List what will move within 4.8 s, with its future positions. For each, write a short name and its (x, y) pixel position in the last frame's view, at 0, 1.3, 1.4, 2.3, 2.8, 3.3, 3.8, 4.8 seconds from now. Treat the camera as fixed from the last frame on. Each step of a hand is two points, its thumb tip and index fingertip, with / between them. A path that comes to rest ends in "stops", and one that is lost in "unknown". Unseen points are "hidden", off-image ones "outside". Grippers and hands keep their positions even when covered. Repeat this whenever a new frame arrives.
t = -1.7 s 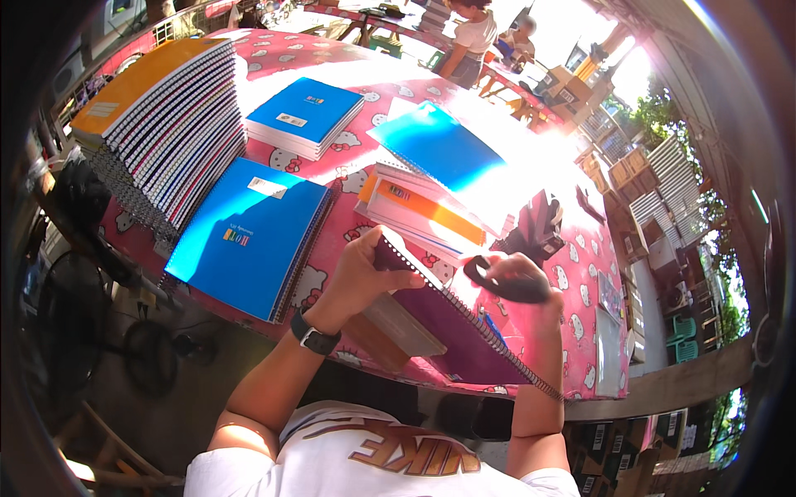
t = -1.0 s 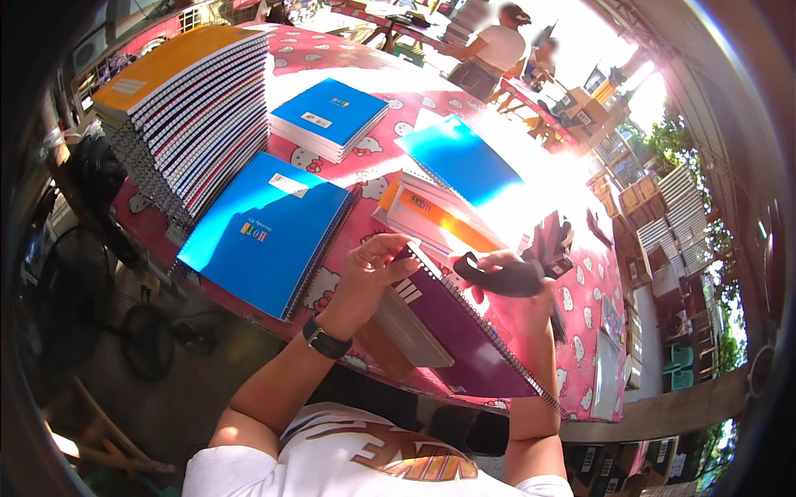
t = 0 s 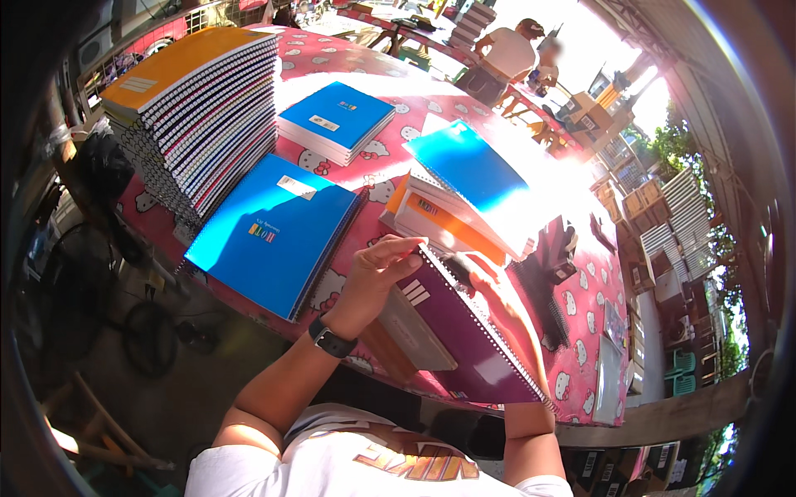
purple spiral notebook: (463, 335) (467, 301) (461, 298) (474, 300) (469, 304) hidden (139, 44) (163, 62)
curved black rubber pad: (458, 268) (514, 327) stops
blue-handled cutting pliers: hidden (503, 364) (446, 356) (424, 355) (511, 363) (488, 357) stops
left hand: (421, 266)/(424, 241) (406, 289)/(394, 279) (404, 292)/(392, 283) (400, 300)/(385, 299) (408, 309)/(402, 293) unknown
right hand: (470, 277)/(459, 266) (492, 376)/(508, 347) (439, 377)/(463, 339) (432, 369)/(409, 338) (498, 370)/(513, 354) (483, 367)/(501, 352) stops

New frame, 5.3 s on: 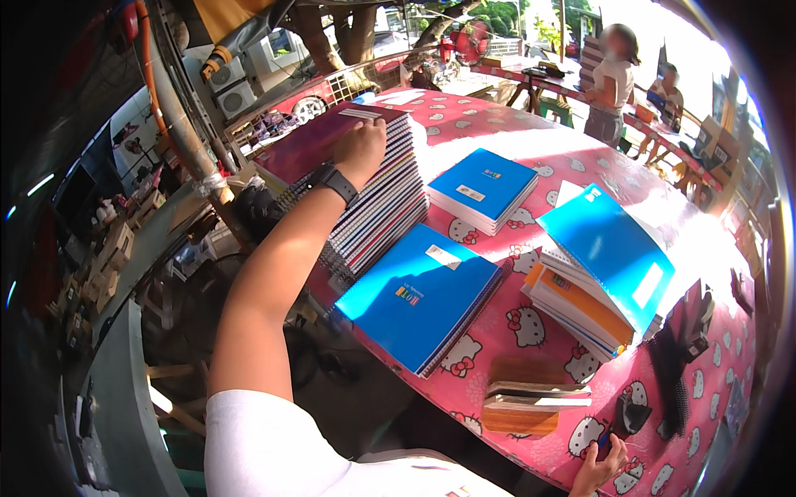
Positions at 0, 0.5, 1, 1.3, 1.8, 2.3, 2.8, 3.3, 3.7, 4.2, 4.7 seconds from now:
purple spiral notebook: (311, 140) (332, 136) (338, 128) (338, 129) (341, 134) (335, 138) (339, 130) (320, 139) (328, 137) stops
left hand: (378, 134)/(376, 131) (352, 124)/(344, 123) (344, 139)/(334, 128) (344, 140)/(334, 129) (244, 134)/(242, 135) (264, 149)/(262, 142) (348, 135)/(342, 118) (380, 156)/(378, 135) unknown
right hand: (596, 443)/(613, 434) (596, 441)/(615, 431) (627, 416)/(633, 415) (626, 413)/(633, 412) (623, 415)/(628, 413) (625, 425)/(624, 428) (623, 423)/(623, 426) (622, 423)/(622, 424) (630, 429)/(630, 429) (618, 316)/(630, 288) (576, 277)/(583, 249)

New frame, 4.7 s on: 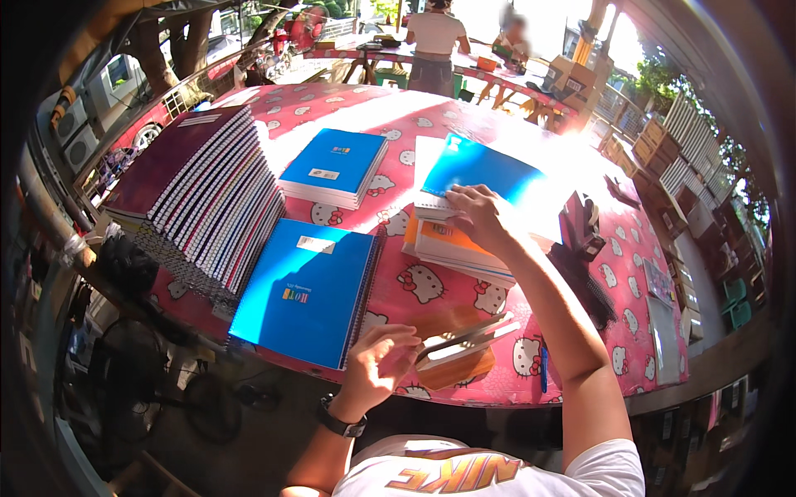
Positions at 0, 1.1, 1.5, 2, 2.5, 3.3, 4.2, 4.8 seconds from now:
blue notebook: (491, 180) (514, 202) (468, 271) (485, 299) (471, 302) (457, 334) (455, 331) (480, 320)
left hand: (409, 354)/(411, 341) (468, 310)/(480, 280) (419, 305)/(415, 293) (445, 323)/(435, 306) (408, 321)/(396, 294) (387, 269)/(385, 251) (371, 252)/(384, 256) (446, 302)/(403, 232)
right hand: (454, 222)/(454, 195) (602, 198)/(577, 173) (541, 282)/(553, 253) (548, 292)/(554, 274) (510, 335)/(514, 319) (532, 355)/(531, 345) (547, 286)/(559, 279) (631, 276)/(638, 255)

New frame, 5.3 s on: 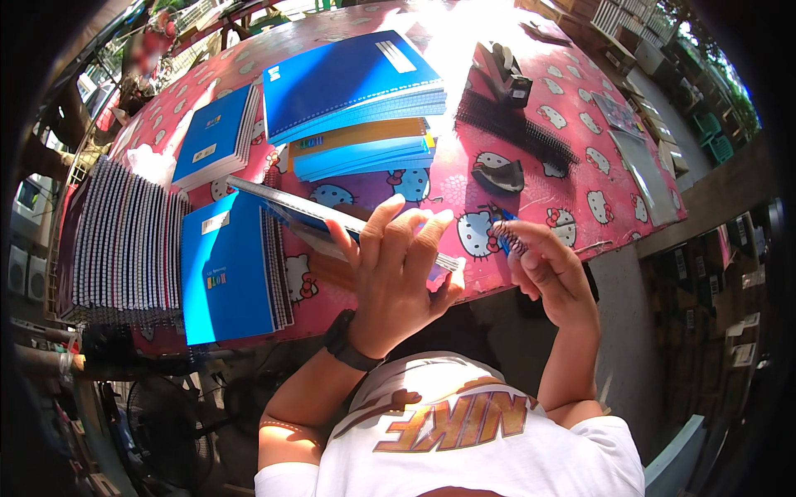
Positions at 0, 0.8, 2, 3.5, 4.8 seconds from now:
curved black rubber pad: (498, 175) (498, 175) (498, 175) (481, 223) (436, 215)
blue notebook: (330, 224) (324, 217) (321, 220) (316, 215) (349, 226)
black spiral binding coil: (510, 239) (503, 258) (494, 295) (516, 291) (535, 283)
left hand: (464, 269)/(443, 226) (439, 252)/(446, 242) (449, 276)/(450, 263) (451, 265)/(454, 249) (424, 252)/(397, 223)
right hand: (525, 254)/(503, 227) (491, 265)/(482, 248) (482, 241)/(469, 201) (538, 246)/(464, 216) (470, 235)/(440, 215)

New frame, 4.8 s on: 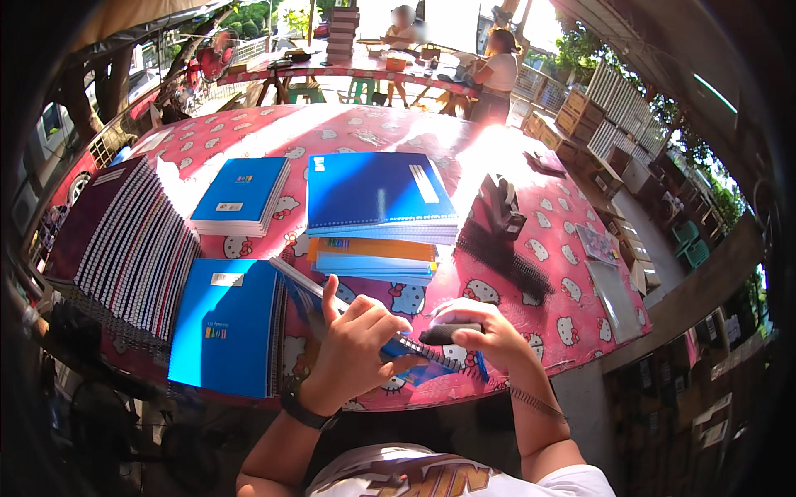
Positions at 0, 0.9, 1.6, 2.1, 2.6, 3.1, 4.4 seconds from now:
curved black rubber pad: (448, 334) (419, 321) (410, 297) (387, 288) (363, 275) (338, 268) (489, 313)
blue notebook: (361, 326) (385, 334) (386, 321) (389, 318) (391, 316) (395, 312) (379, 302)
black spiral binding coil: (507, 390) (478, 353) (463, 339) (443, 321) (427, 306) (421, 298) (387, 276)
left hand: (422, 359)/(406, 333) (396, 335)/(369, 281) (312, 276)/(299, 247) (315, 277)/(299, 248) (313, 276)/(293, 245) (311, 276)/(297, 247) (338, 334)/(323, 321)
right hand: (466, 351)/(439, 332) (453, 312)/(414, 304) (431, 286)/(393, 286) (407, 270)/(380, 280) (391, 250)/(367, 249) (366, 242)/(335, 250) (469, 361)/(490, 330)

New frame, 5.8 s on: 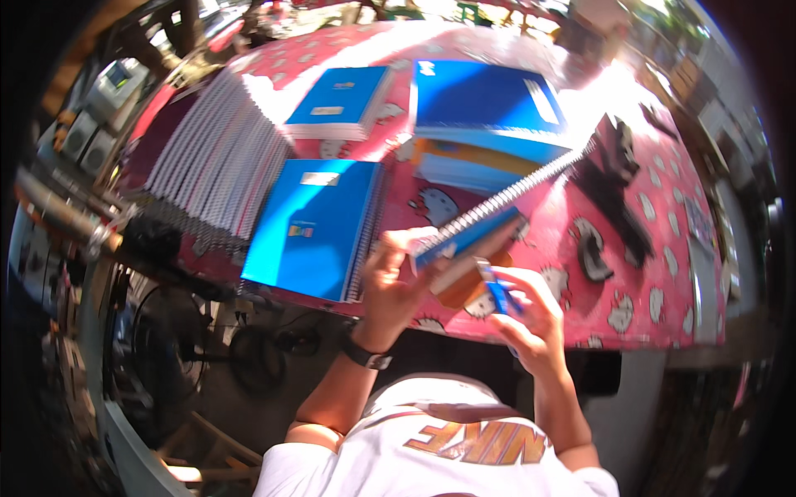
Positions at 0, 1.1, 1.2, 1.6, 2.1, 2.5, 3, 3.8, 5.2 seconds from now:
blue-handled cutting pliers: (496, 290) (551, 282) (551, 282) (551, 280) (555, 275) (558, 279) (570, 285) stops
blue notebook: (485, 217) (159, 130) (163, 121) (156, 130) (156, 115) stops
black spiral binding coil: (500, 199) (190, 117) (187, 117) hidden hidden hidden hidden hidden hidden
stack of unbound blue notebooks: (485, 106) (485, 106) (485, 106) (485, 106) (485, 106) (497, 101) (498, 104) (453, 114) (473, 108)
left hand: (441, 255)/(429, 239) (123, 159)/(92, 174) (141, 135)/(93, 145) (199, 105)/(194, 100) (375, 93)/(362, 104) (426, 108)/(416, 113) (472, 172)/(462, 141) (352, 160)/(376, 157) (391, 75)/(397, 78)
right hand: (501, 316)/(503, 277) (551, 292)/(564, 270) (552, 293)/(565, 270) (549, 294)/(562, 272) (547, 292)/(561, 270) (543, 293)/(560, 273) (591, 147)/(580, 139) (536, 158)/(546, 138) (554, 171)/(550, 159)

